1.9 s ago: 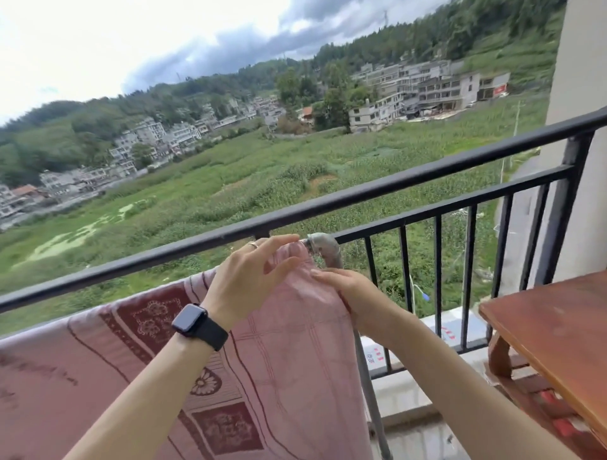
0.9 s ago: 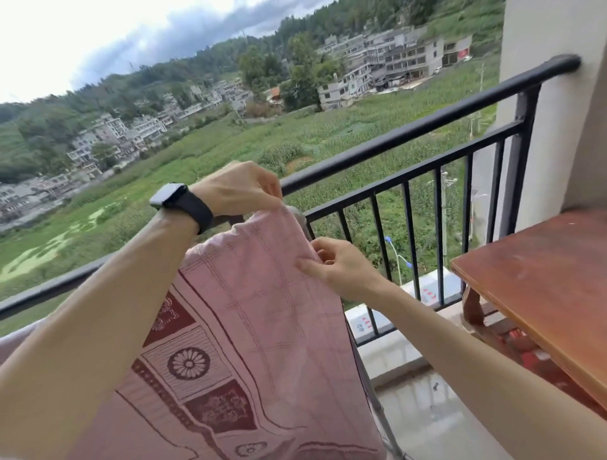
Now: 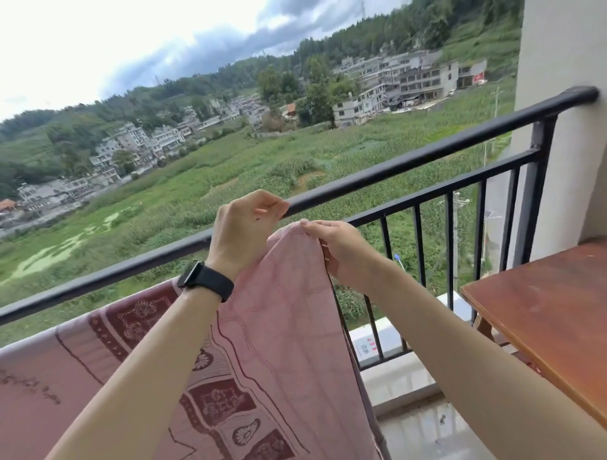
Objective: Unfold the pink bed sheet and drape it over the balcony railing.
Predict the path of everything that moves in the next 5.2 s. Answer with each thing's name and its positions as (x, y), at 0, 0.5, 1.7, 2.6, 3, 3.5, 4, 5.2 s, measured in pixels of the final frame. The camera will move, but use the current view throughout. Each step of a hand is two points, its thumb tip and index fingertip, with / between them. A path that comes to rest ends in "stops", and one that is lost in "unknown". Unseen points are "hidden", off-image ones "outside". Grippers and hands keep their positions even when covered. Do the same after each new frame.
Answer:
pink patterned bed sheet: (242, 360) (155, 375) (120, 385) (162, 334) (162, 334) (162, 334) (162, 334) outside
left hand: (286, 204)/(287, 205) (262, 251)/(251, 239) (252, 232)/(248, 220) outside outside outside outside outside
right hand: (297, 225)/(292, 236) (293, 276)/(300, 273) (326, 298)/(325, 314) outside outside outside outside outside

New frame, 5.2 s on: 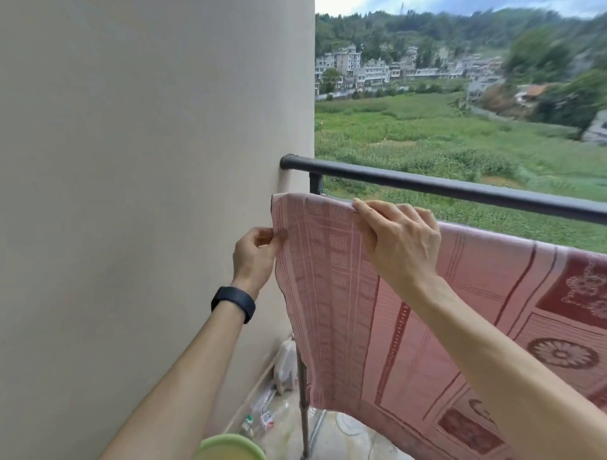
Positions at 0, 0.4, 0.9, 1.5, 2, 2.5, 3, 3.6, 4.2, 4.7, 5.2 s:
pink patterned bed sheet: (417, 346) (490, 367) (597, 400) outside outside outside outside outside stops
left hand: (285, 228)/(280, 233) (341, 246)/(340, 246) (455, 240)/(453, 248) outside outside outside outside outside unknown
right hand: (359, 213)/(360, 202) (421, 245)/(432, 214) (566, 258)/(560, 228) outside outside outside outside unknown

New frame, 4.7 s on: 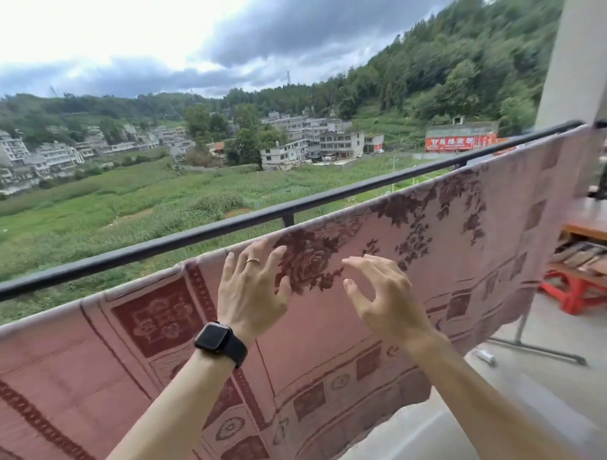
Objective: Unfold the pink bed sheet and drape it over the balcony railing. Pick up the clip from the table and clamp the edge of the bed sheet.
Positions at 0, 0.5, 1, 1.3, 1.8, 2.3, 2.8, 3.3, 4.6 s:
pink patterned bed sheet: (322, 322) (322, 322) (322, 322) (322, 322) (579, 214) (500, 235) (433, 290) (394, 303) (394, 303)
left hand: (289, 279)/(284, 247) (524, 332)/(524, 303) (580, 262)/(582, 247) (603, 239)/outside (581, 177)/(571, 166) (524, 185)/(513, 188) (470, 207)/(457, 216) (486, 272)/(481, 264) outside
right hand: (347, 281)/(343, 260) outside/(606, 346) outside outside outside/(605, 212) (508, 224)/(501, 218) (459, 254)/(457, 253) (498, 306)/(494, 300) outside

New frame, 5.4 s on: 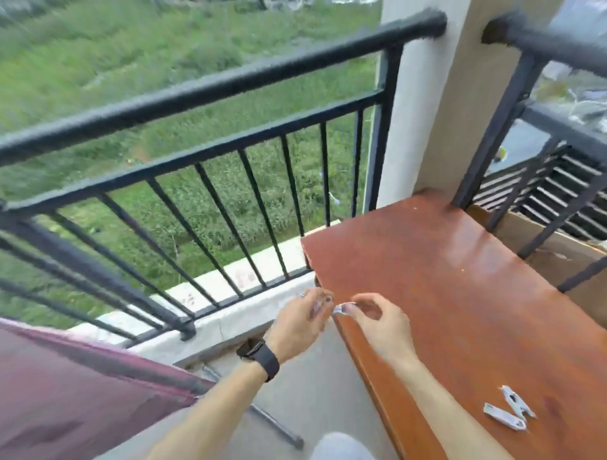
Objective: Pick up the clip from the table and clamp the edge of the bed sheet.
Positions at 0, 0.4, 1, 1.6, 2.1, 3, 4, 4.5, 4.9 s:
pink patterned bed sheet: (76, 394) (76, 394) (76, 394) outside hidden hidden hidden hidden outside
white clothes clip: (321, 304) (39, 251) outside hidden hidden hidden outside outside outside
white clothes clip: (343, 308) (24, 239) outside outside outside hidden hidden hidden hidden
left hand: (329, 303)/(333, 300) outside unknown
right hand: (345, 310)/(350, 308) outside outside outside unknown

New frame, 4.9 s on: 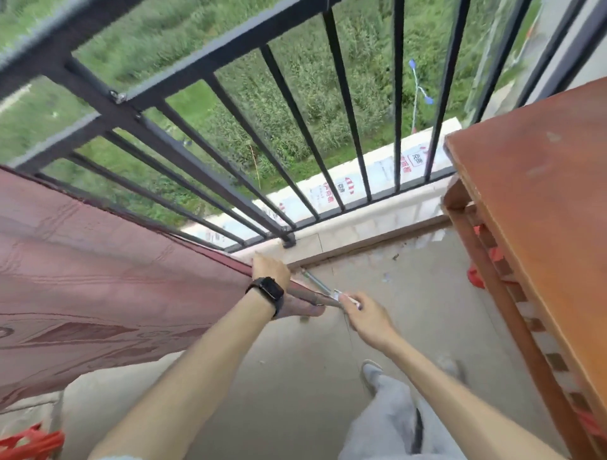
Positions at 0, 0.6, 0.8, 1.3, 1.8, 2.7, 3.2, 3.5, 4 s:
pink patterned bed sheet: (114, 285) (169, 294) (170, 290) (183, 300) (167, 266) (164, 191) (115, 122) (75, 79) outside
white clothes clip: (346, 300) (332, 290) (321, 280) (323, 277) (337, 254) (385, 192) (356, 140) (310, 104) (268, 25)
left hand: (277, 269)/(275, 273) (305, 276)/(287, 277) (308, 271)/(293, 271) (311, 278)/(312, 282) (326, 240)/(325, 237) (349, 179)/(333, 184) (340, 132)/(311, 138) (304, 99)/(285, 107) (252, 19)/(242, 37)
right hand: (341, 292)/(341, 306) (317, 309)/(331, 295) (319, 298)/(322, 282) (325, 284)/(326, 282) (338, 272)/(340, 258) (388, 195)/(385, 201) (358, 144)/(363, 140) (315, 104)/(318, 106) (263, 21)/(268, 20)

